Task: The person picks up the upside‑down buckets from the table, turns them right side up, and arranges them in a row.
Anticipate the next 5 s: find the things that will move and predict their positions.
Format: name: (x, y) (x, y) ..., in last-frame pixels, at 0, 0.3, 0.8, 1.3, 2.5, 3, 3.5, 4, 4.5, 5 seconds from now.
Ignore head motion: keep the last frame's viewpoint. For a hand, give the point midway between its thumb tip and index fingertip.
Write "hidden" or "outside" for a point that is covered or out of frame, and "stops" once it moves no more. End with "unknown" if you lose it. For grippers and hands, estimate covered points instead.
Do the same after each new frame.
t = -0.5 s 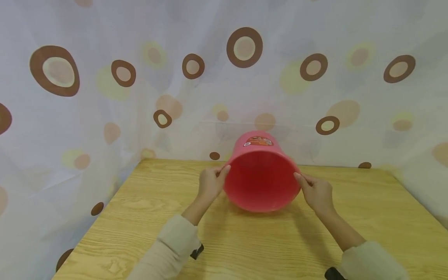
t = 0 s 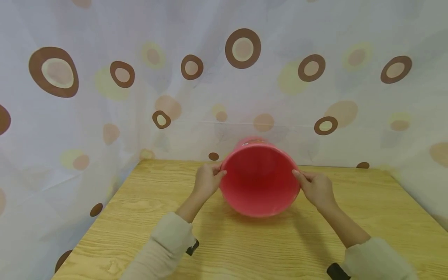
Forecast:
red plastic bucket: (260, 176) (260, 180) (260, 180) (259, 179) (259, 182) (260, 185) (260, 186) stops
left hand: (232, 167) (232, 165) (230, 163) (229, 157) (227, 153) (227, 154) (229, 154) stops
right hand: (296, 175) (295, 171) (295, 166) (295, 164) (297, 162) stops

